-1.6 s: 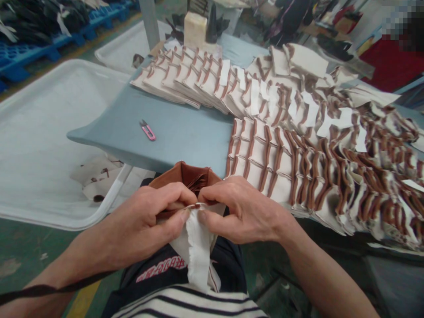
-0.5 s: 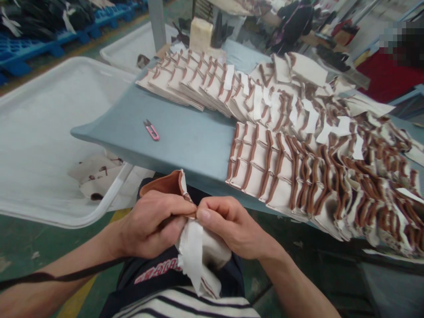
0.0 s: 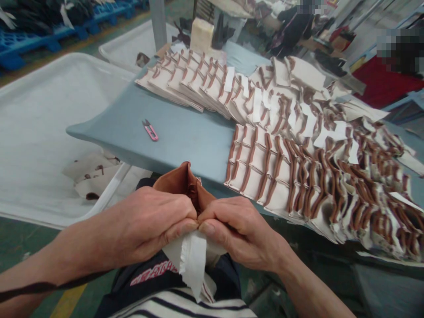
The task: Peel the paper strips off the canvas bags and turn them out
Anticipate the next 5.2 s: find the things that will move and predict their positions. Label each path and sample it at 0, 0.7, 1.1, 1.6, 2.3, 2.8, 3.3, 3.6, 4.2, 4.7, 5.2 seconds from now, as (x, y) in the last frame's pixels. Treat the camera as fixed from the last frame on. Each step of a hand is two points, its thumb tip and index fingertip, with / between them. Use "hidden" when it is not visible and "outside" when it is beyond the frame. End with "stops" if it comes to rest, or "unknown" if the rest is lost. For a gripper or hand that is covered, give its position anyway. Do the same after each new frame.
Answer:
cream canvas bag with brown lining: (193, 237) (189, 237) (194, 250) (193, 261) (192, 223) (192, 246) (186, 250) (185, 254) (183, 253) (194, 255) (191, 254)
left hand: (193, 220)/(178, 239) (189, 224)/(174, 240) (198, 229)/(177, 250) (211, 228)/(175, 256) (191, 247)/(170, 275) (195, 236)/(175, 245) (167, 245)/(161, 250) (180, 211)/(169, 245) unknown
right hand: (197, 224)/(202, 242) (205, 233)/(191, 240) (207, 237)/(211, 259) (194, 259)/(210, 250) (198, 268)/(223, 275) (204, 238)/(211, 251) (213, 232)/(215, 237) (206, 232)/(213, 238) (196, 305)/(206, 243) (205, 224)/(216, 236) (217, 212)/(228, 228)

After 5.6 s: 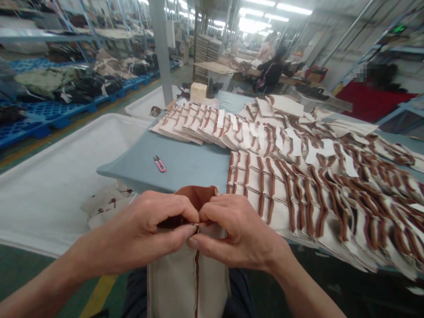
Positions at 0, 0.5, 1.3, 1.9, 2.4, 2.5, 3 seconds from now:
cream canvas bag with brown lining: (189, 262) (193, 268) (188, 267) (195, 268) (182, 255) (184, 257) (204, 264)
left hand: (187, 220)/(188, 235) (183, 232)/(196, 241) (193, 230)/(186, 252) (202, 230)/(184, 253) (143, 212)/(143, 240) (141, 207)/(150, 229) (203, 235)/(198, 242)
right hand: (186, 236)/(211, 239) (188, 251)/(209, 246) (203, 229)/(206, 248) (193, 234)/(212, 249) (210, 225)/(223, 227) (212, 233)/(227, 236) (203, 243)/(221, 243)

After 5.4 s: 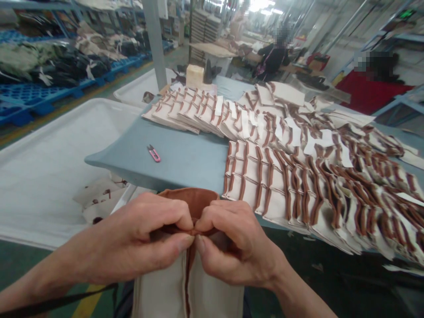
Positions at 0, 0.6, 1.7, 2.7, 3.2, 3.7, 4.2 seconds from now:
cream canvas bag with brown lining: (189, 267) (189, 270) (193, 244) (204, 253) (208, 253) (206, 254) (204, 258)
left hand: (180, 227)/(171, 248) (186, 234)/(171, 250) (167, 213)/(173, 209) (197, 223)/(194, 241) (206, 224)/(200, 240) (205, 230)/(199, 239) (203, 228)/(197, 240)
right hand: (198, 235)/(207, 247) (178, 254)/(220, 238) (197, 234)/(214, 236) (191, 252)/(215, 232) (201, 238)/(215, 233) (202, 233)/(214, 233) (205, 230)/(211, 238)

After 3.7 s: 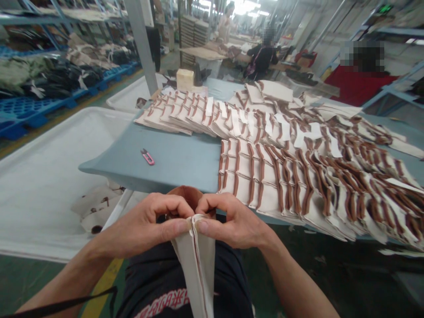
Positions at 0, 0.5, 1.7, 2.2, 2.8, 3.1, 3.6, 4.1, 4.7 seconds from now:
cream canvas bag with brown lining: (195, 247) (192, 251) (187, 252) (188, 257) (186, 259) stops
left hand: (193, 224)/(189, 234) (191, 223)/(187, 236) (188, 222)/(180, 238) (187, 218)/(181, 237) (184, 218)/(180, 235) (181, 226)/(177, 239) (178, 226)/(178, 236) (176, 228)/(174, 239) (182, 232)/(173, 238)
right hand: (190, 228)/(203, 228) (192, 224)/(200, 232) (191, 218)/(197, 223) (189, 235)/(193, 243) (193, 226)/(193, 237) (191, 230)/(189, 240) (189, 229)/(194, 236) (188, 230)/(193, 241) (175, 232)/(191, 237)

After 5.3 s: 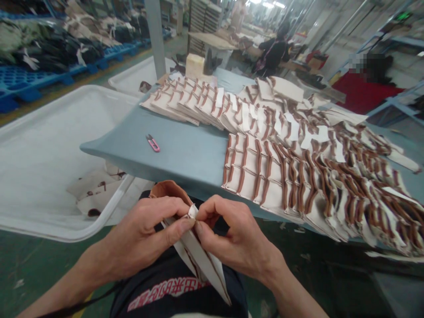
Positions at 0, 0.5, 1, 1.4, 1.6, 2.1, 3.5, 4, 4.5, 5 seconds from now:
cream canvas bag with brown lining: (192, 243) (191, 241) (201, 239) (204, 242) (204, 243) (203, 240) (202, 240) (205, 239) (206, 240) (203, 237)
left hand: (188, 217)/(189, 232) (189, 219)/(195, 232) (197, 218)/(202, 231) (201, 218)/(202, 235) (199, 218)/(203, 227) (195, 228)/(195, 245) (194, 223)/(188, 241) (197, 219)/(192, 239) (199, 216)/(195, 232) (196, 211)/(193, 227)
right hand: (199, 223)/(199, 232) (205, 222)/(203, 229) (207, 215)/(206, 227) (213, 217)/(214, 230) (212, 218)/(216, 230) (211, 224)/(212, 236) (191, 229)/(208, 221) (211, 215)/(213, 226) (205, 218)/(213, 222) (190, 214)/(208, 220)

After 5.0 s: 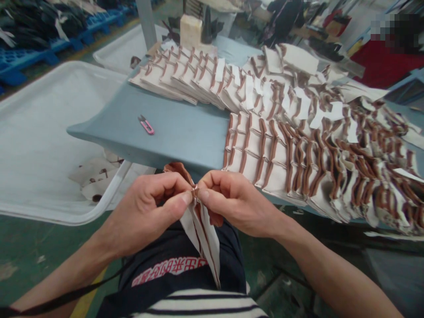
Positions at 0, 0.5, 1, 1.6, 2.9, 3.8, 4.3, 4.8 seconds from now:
cream canvas bag with brown lining: (198, 223) (198, 225) (197, 224) (195, 219) (181, 216) (139, 187) (150, 189) (157, 198)
pink thread snips: (146, 125) (146, 125) (146, 125) (146, 125) (146, 125) (145, 124) (169, 169) (178, 176)
left hand: (190, 194)/(187, 211) (194, 198)/(188, 211) (190, 195)/(186, 204) (192, 199)/(189, 194) (180, 192)/(161, 208) (113, 170)/(132, 184) (135, 168)/(148, 187) (147, 173)/(156, 190)
right hand: (181, 198)/(203, 204) (198, 197)/(204, 204) (186, 196)/(202, 200) (208, 194)/(207, 204) (182, 191)/(187, 195) (147, 127)/(152, 131) (173, 179)/(174, 187) (182, 181)/(184, 191)

